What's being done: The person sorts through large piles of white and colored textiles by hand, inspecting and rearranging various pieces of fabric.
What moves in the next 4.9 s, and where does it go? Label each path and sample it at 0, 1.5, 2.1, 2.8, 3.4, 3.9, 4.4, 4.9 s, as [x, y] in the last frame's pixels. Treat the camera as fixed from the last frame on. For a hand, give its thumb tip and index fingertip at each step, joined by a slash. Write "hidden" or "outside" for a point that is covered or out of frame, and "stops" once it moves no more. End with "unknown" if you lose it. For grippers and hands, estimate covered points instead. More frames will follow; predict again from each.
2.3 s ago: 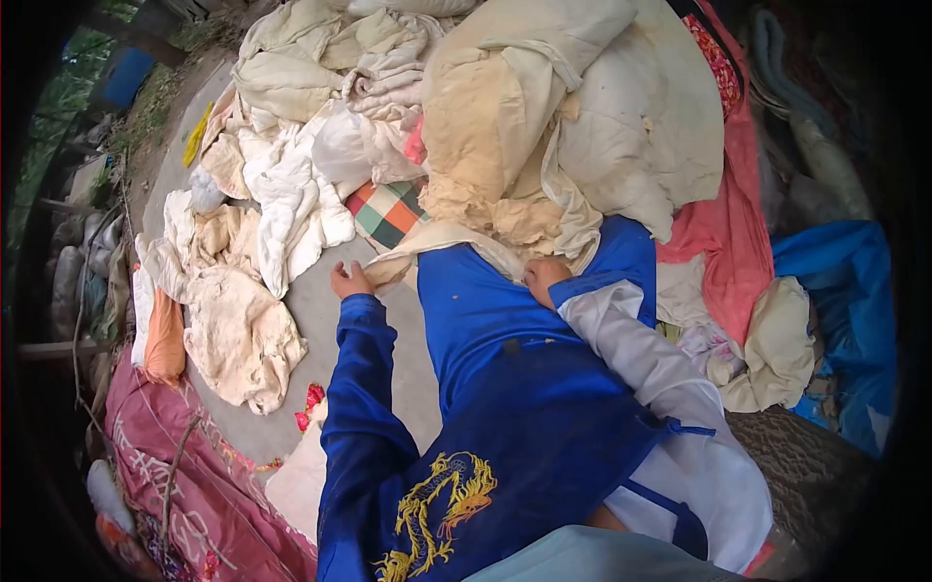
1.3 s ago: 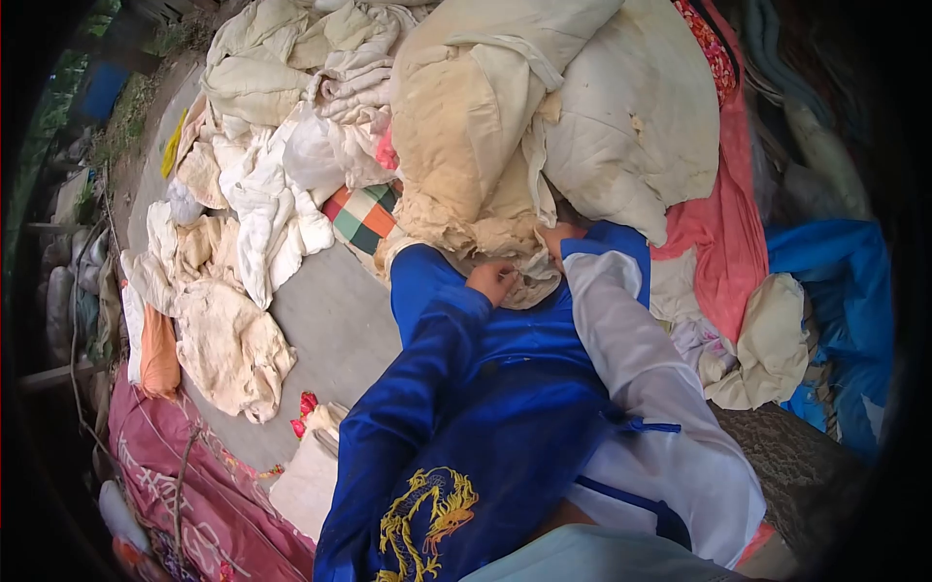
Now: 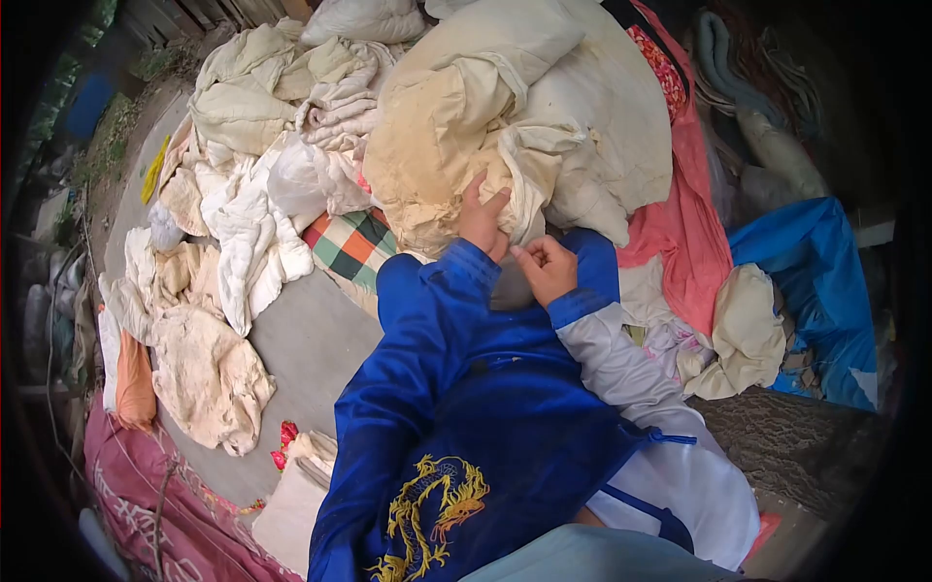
cream quilt with torn cover: [459, 131] [511, 156] [504, 174] [506, 193] [459, 188] [472, 169] [448, 168] [434, 171]
left hand: [506, 191]/[490, 171] [600, 286]/[590, 283] [473, 304]/[474, 309] [410, 353]/[407, 364] [417, 326]/[405, 329] [463, 234]/[465, 234] [347, 218]/[357, 213] [386, 240]/[390, 232]
right hand: [517, 249]/[529, 256] [661, 194]/[652, 190] [627, 200]/[636, 186] [591, 359]/[594, 349] [495, 281]/[503, 275] [532, 275]/[537, 277] [647, 215]/[649, 198] [442, 260]/[453, 244]

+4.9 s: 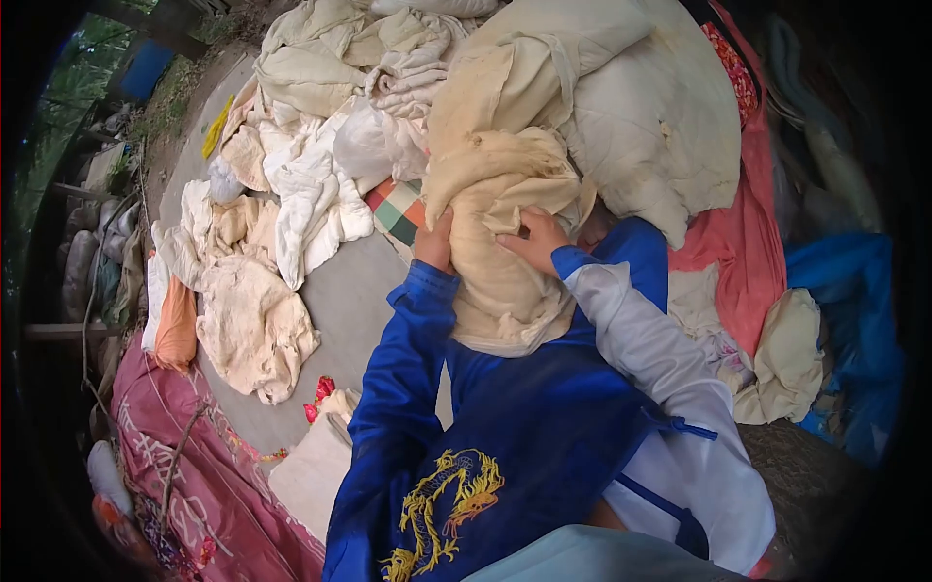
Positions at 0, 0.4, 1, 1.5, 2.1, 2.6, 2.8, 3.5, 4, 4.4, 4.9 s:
left hand: [448, 208]/[453, 201] [460, 198]/[463, 189] [521, 271]/[481, 246] [516, 263]/[506, 255] [505, 253]/[509, 238] [503, 255]/[509, 238] [510, 255]/[510, 237] [496, 287]/[492, 248] [495, 290]/[493, 250] [447, 277]/[446, 236] [473, 292]/[469, 251]
right hand: [502, 235]/[515, 220] [515, 257]/[524, 245] [511, 241]/[498, 252] [512, 244]/[517, 255] [548, 214]/[540, 224] [537, 295]/[543, 264] [555, 270]/[552, 255] [593, 231]/[587, 209] [539, 298]/[548, 290] [607, 223]/[610, 217] [493, 273]/[511, 268]

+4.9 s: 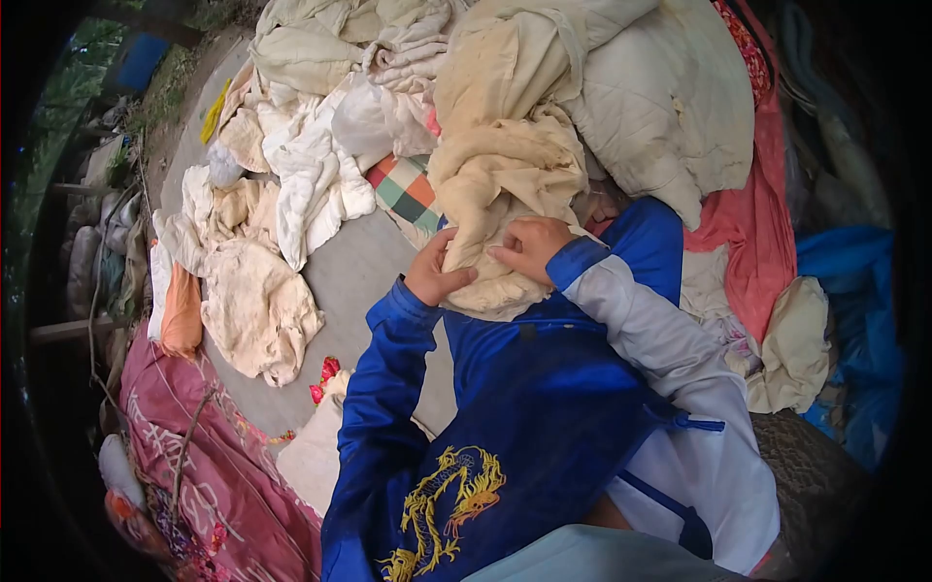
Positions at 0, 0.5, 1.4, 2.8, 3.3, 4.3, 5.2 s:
cream quilt with torn cover: [507, 135] [505, 132] [475, 107] [484, 124] [482, 127] [488, 127] [495, 128]
left hand: [475, 275]/[471, 231] [465, 276]/[463, 235] [356, 241]/[355, 202] [458, 208]/[466, 236] [473, 214]/[480, 233] [500, 249]/[483, 249] [492, 242]/[492, 236]
right hand: [496, 254]/[516, 248] [588, 192]/[592, 190] [525, 133]/[532, 126] [486, 257]/[491, 247] [497, 246]/[505, 252] [506, 251]/[513, 254] [523, 251]/[521, 240]

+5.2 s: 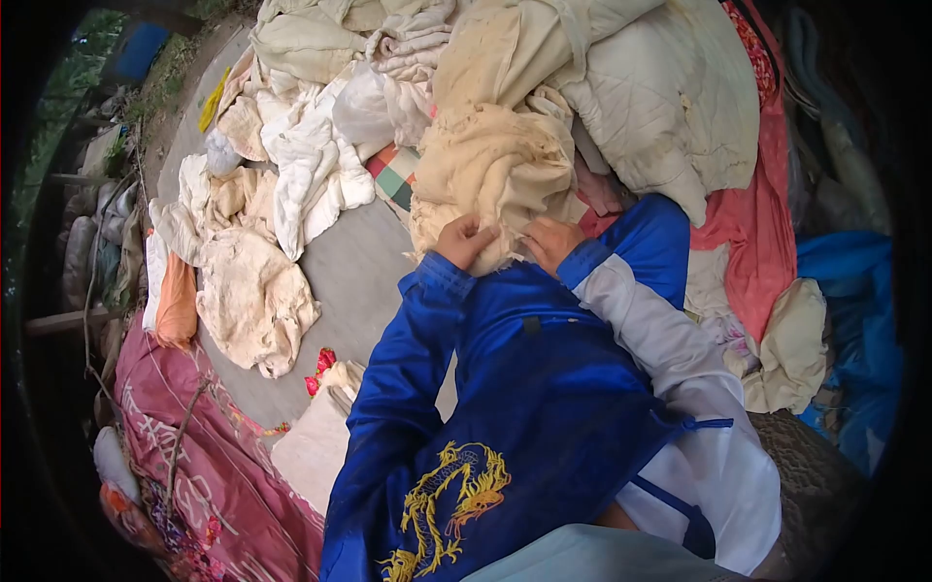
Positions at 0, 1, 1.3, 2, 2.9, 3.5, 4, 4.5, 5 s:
cream quilt with torn cover: [502, 116] [491, 110] [494, 112] [504, 114] [504, 101] [495, 93] [494, 86] [511, 81] [527, 49]
left hand: [498, 232]/[497, 227] [486, 232]/[483, 215] [495, 233]/[495, 216] [487, 251]/[486, 234] [460, 187]/[432, 145] [504, 231]/[497, 227] [485, 211]/[462, 197] [463, 114]/[471, 127] [422, 44]/[462, 46]
right hand: [529, 243]/[526, 231] [505, 219]/[507, 207] [512, 214]/[519, 207] [512, 197]/[500, 180] [486, 213]/[490, 206] [507, 148]/[520, 139] [595, 158]/[598, 168] [580, 210]/[588, 213] [618, 214]/[622, 214]

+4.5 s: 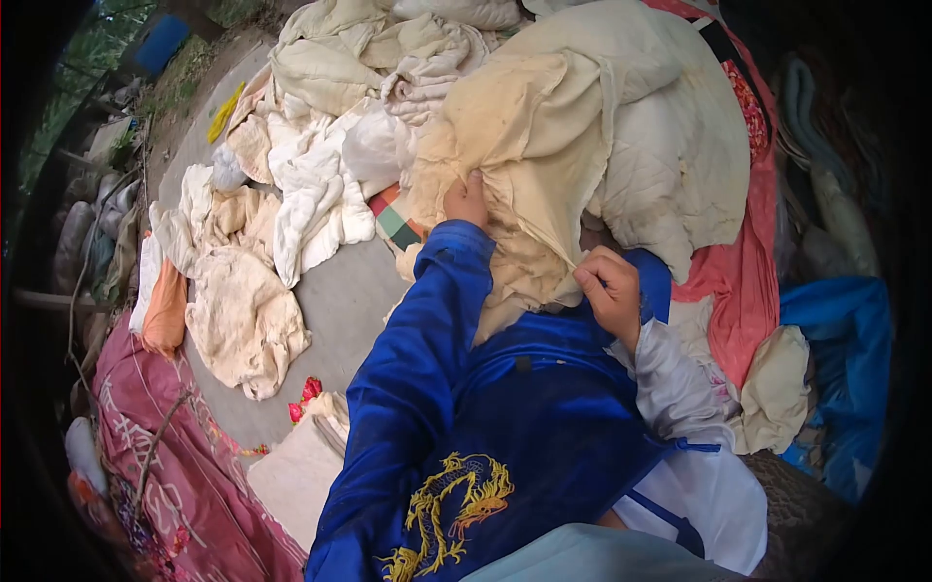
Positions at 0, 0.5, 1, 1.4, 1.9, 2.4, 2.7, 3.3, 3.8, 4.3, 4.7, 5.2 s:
cream quilt with torn cover: [524, 145] [545, 122] [552, 124] [540, 120] [544, 126] [522, 138] [509, 133] [533, 140] [525, 139] [538, 138] [528, 147] [522, 175]
left hand: [475, 170]/[481, 183] [452, 109]/[486, 112] [495, 144]/[506, 179] [440, 154]/[453, 182] [475, 168]/[484, 202] [438, 169]/[455, 191] [337, 165]/[360, 162] [312, 167]/[331, 174] [434, 214]/[408, 187] [457, 218]/[457, 215] [438, 305]/[433, 302] [478, 347]/[453, 352]
right hand: [578, 273]/[585, 275] [611, 277]/[614, 276] [521, 197]/[539, 207] [633, 238]/[629, 250] [500, 209]/[522, 216] [675, 201]/[671, 216] [833, 273]/[832, 267] [725, 246]/[720, 246] [592, 223]/[595, 221] [689, 221]/[690, 215] [670, 281]/[670, 276] [528, 308]/[538, 299]

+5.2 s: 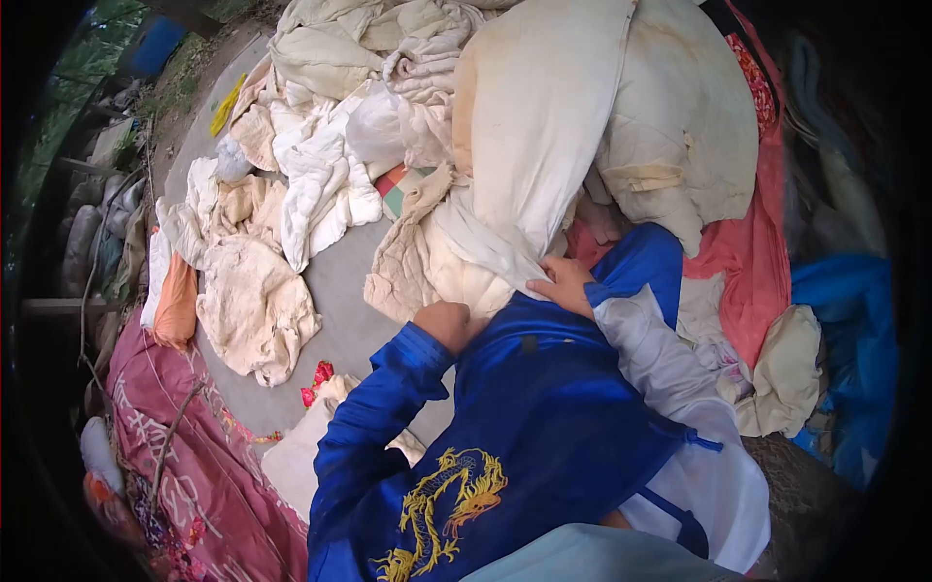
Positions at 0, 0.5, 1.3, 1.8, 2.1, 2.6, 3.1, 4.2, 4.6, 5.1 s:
cream quilt with torn cover: [524, 145] [524, 142] [534, 155] [530, 159] [529, 162] [528, 162] [530, 158] [526, 155] [515, 140] [506, 141]
left hand: [485, 320]/[460, 326] [524, 283]/[506, 243] [477, 293]/[491, 279] [507, 317]/[520, 289] [509, 318]/[514, 283] [508, 318]/[513, 281] [517, 297]/[519, 288] [520, 311]/[513, 270] [482, 280]/[494, 245] [466, 248]/[447, 211]
right hand: [534, 280]/[545, 271] [559, 220]/[576, 235] [618, 204]/[628, 212] [514, 275]/[531, 246] [516, 265]/[519, 258] [511, 261]/[509, 257] [509, 249]/[503, 251] [524, 242]/[535, 245] [571, 116]/[584, 136] [541, 271]/[561, 272]

